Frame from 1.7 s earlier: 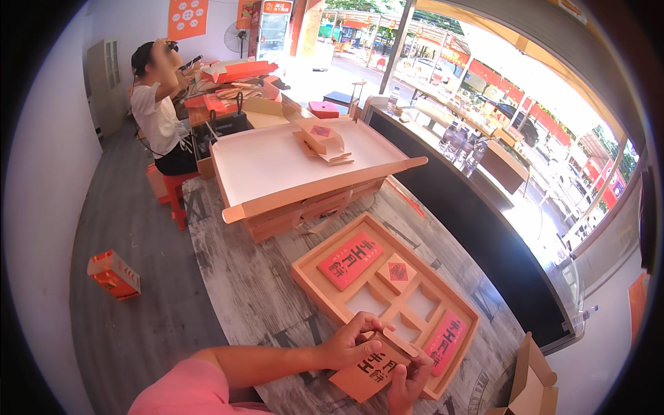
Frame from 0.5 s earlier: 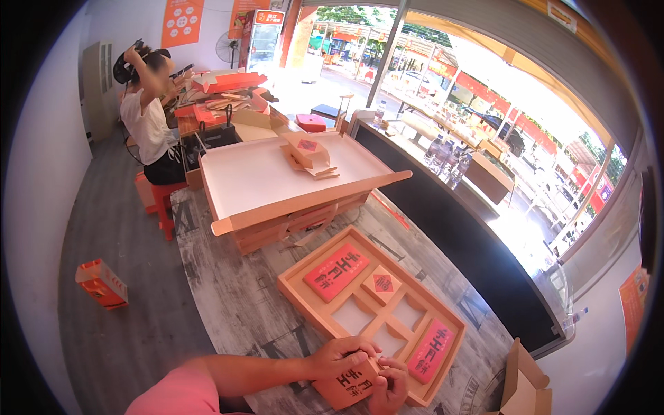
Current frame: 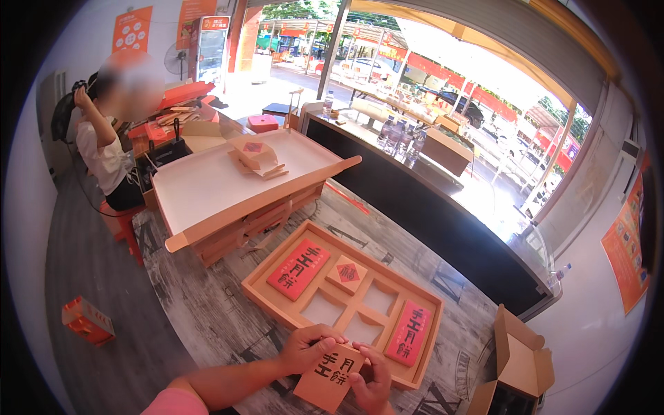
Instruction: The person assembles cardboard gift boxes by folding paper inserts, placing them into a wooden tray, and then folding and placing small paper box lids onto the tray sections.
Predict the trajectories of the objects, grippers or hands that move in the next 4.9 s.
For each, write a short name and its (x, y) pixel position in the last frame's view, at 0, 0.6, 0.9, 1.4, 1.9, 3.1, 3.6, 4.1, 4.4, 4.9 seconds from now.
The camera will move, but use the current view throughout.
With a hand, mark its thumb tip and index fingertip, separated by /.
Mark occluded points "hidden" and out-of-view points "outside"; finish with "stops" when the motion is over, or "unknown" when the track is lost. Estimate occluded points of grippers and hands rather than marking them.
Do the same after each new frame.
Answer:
small kraft box with red diamond: (331, 376) (366, 365) (362, 359) (369, 358) (373, 357) (348, 362) (343, 365) stops
left hand: (334, 345)/(342, 342) (338, 378)/(355, 338) (341, 368)/(352, 335) (346, 363)/(355, 336) (339, 374)/(351, 348) (338, 345)/(344, 331) (337, 349)/(341, 336) (335, 352)/(340, 339) stops
right hand: (352, 370)/(360, 352) (386, 352)/(380, 340) (391, 356)/(378, 336) (378, 369)/(380, 341) (375, 367)/(387, 348) (367, 361)/(380, 346) (364, 366)/(369, 351) (359, 367)/(366, 359) stops

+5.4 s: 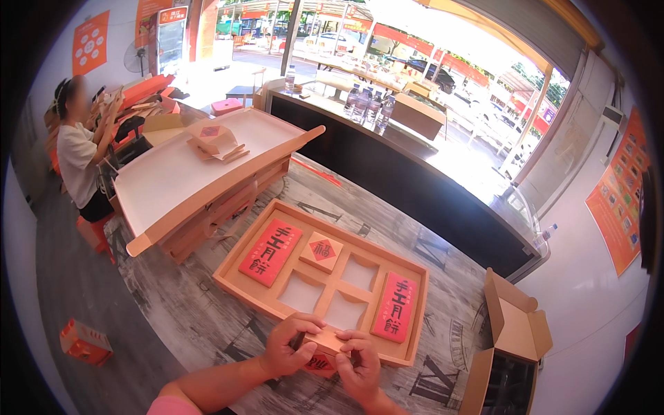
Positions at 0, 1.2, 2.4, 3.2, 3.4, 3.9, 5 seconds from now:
small kraft box with red diamond: (324, 353) (312, 364) (330, 334) (357, 343) (354, 355) (350, 356) (388, 277)
left hand: (315, 342)/(317, 330) (320, 333)/(328, 331) (315, 366)/(317, 296) (315, 370)/(330, 336) (320, 377)/(332, 355) (323, 369)/(323, 346) (351, 281)/(361, 264)
right hand: (337, 354)/(345, 346) (339, 351)/(337, 339) (336, 369)/(359, 313) (395, 328)/(362, 317) (383, 325)/(351, 326) (369, 332)/(334, 330) (317, 359)/(326, 340)

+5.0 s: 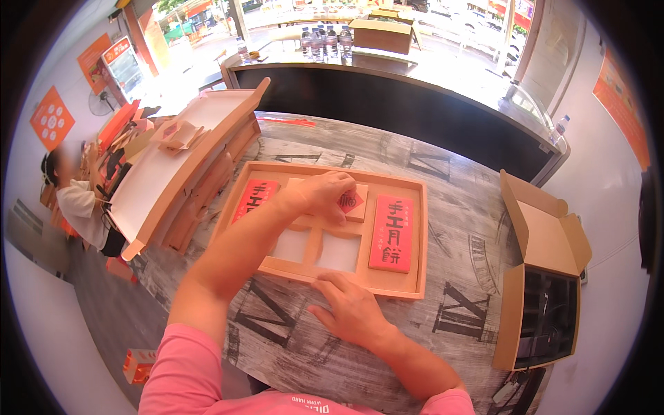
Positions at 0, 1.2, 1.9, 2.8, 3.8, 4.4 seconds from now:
small kraft box with red diamond: (351, 201) (317, 188) stops
small kraft box with red diamond: (176, 133) (173, 134) (203, 106) (345, 272) (317, 295) (320, 297)
left hand: (342, 217)/(347, 197) (177, 149)/(179, 138) (188, 145)/(186, 134) (329, 298)/(343, 287) (304, 279)/(303, 274) (301, 268)/(305, 256)
right hand: (314, 309)/(319, 287) (320, 309)/(320, 288) (315, 313)/(314, 285) (373, 269)/(376, 236) (340, 285)/(337, 262) (339, 288)/(343, 265)

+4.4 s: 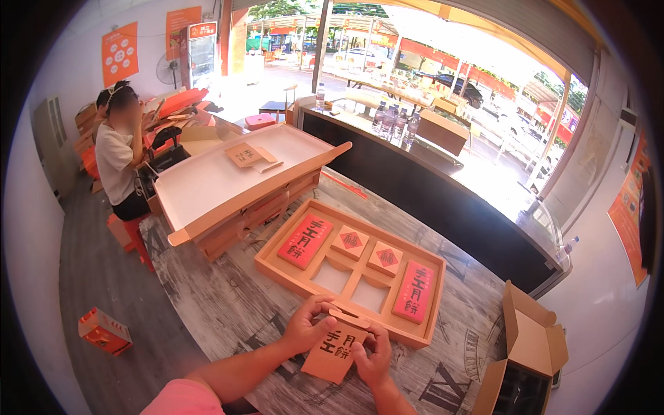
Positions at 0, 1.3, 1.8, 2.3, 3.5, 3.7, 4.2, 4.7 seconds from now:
small kraft box with red diamond: (337, 347) (332, 351) (329, 352) (328, 352) (357, 348) (347, 328) (351, 337) (341, 344)
left hand: (332, 317)/(335, 308) (341, 332)/(344, 313) (338, 329)/(342, 317) (332, 320)/(337, 316) (340, 357)/(350, 327) (334, 330)/(340, 309) (337, 334)/(340, 305) (336, 332)/(337, 325)
right hand: (354, 343)/(364, 325) (356, 339)/(362, 338) (356, 339)/(360, 337) (339, 348)/(351, 333) (382, 329)/(367, 320) (374, 347)/(375, 313) (363, 344)/(376, 326) (355, 342)/(361, 329)

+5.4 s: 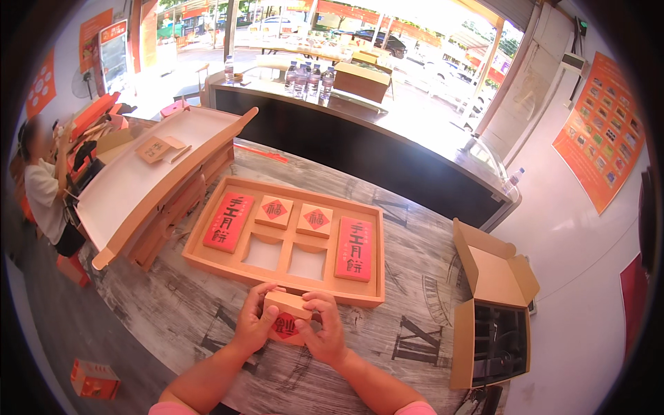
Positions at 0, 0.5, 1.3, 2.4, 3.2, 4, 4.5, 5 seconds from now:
small kraft box with red diamond: (286, 319) (288, 321) (288, 322) (298, 321) (314, 371) (317, 402) (285, 278) (309, 257)
left hand: (277, 307)/(274, 284) (286, 314)/(281, 291) (283, 314)/(279, 290) (287, 317)/(282, 294) (274, 378)/(305, 364) (296, 412)/(325, 394) (269, 299)/(271, 275) (294, 270)/(295, 249)
right hand: (298, 320)/(306, 304) (306, 321)/(310, 314) (305, 321)/(308, 316) (314, 309)/(313, 296) (305, 342)/(290, 346) (280, 374)/(269, 369) (295, 320)/(299, 296) (293, 320)/(297, 295)

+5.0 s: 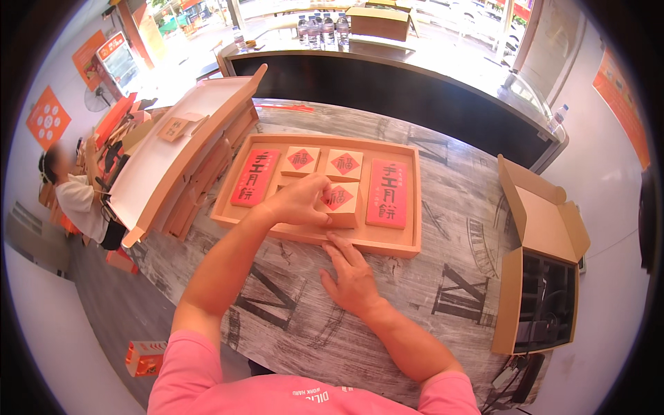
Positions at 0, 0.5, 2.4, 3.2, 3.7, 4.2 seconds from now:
small kraft box with red diamond: (178, 128) (178, 128) (165, 117) (324, 206) (318, 222) (325, 236)
left hand: (324, 218)/(324, 195) (324, 220)/(329, 197) (183, 118)/(180, 119) (305, 259)/(295, 251) (279, 243)/(279, 228) (295, 259)/(292, 243)
right hand: (325, 271)/(327, 244) (324, 271)/(326, 246) (328, 275)/(326, 251) (347, 250)/(365, 216) (337, 261)/(361, 219) (336, 266)/(355, 223)

